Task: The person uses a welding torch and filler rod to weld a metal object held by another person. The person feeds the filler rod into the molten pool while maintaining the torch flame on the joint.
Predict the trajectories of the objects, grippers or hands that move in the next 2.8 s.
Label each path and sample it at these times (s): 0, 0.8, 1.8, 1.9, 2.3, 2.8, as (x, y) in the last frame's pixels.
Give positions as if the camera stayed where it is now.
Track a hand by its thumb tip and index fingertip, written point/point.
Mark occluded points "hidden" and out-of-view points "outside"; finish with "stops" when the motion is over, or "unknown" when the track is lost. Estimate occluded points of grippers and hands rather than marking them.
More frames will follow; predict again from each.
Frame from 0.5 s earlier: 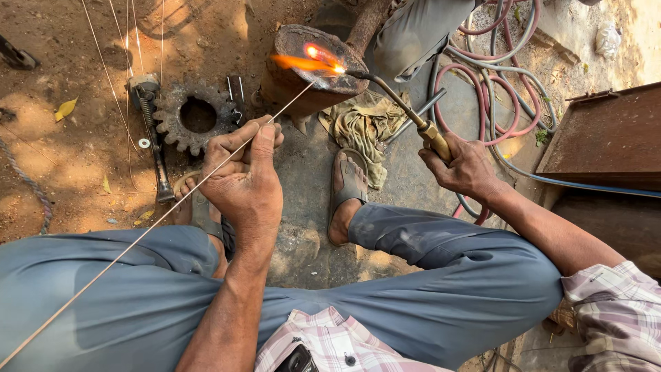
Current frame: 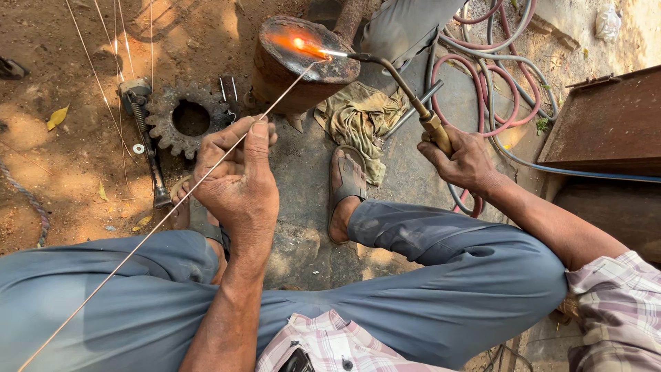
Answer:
gas welding torch with brass handle: (427, 117) (413, 132) stops
long thin filler rod: (168, 214) (178, 184) (182, 193) (183, 191) (194, 183) (199, 182)
right hand: (421, 150)/(429, 142) (409, 153)/(419, 151) stops

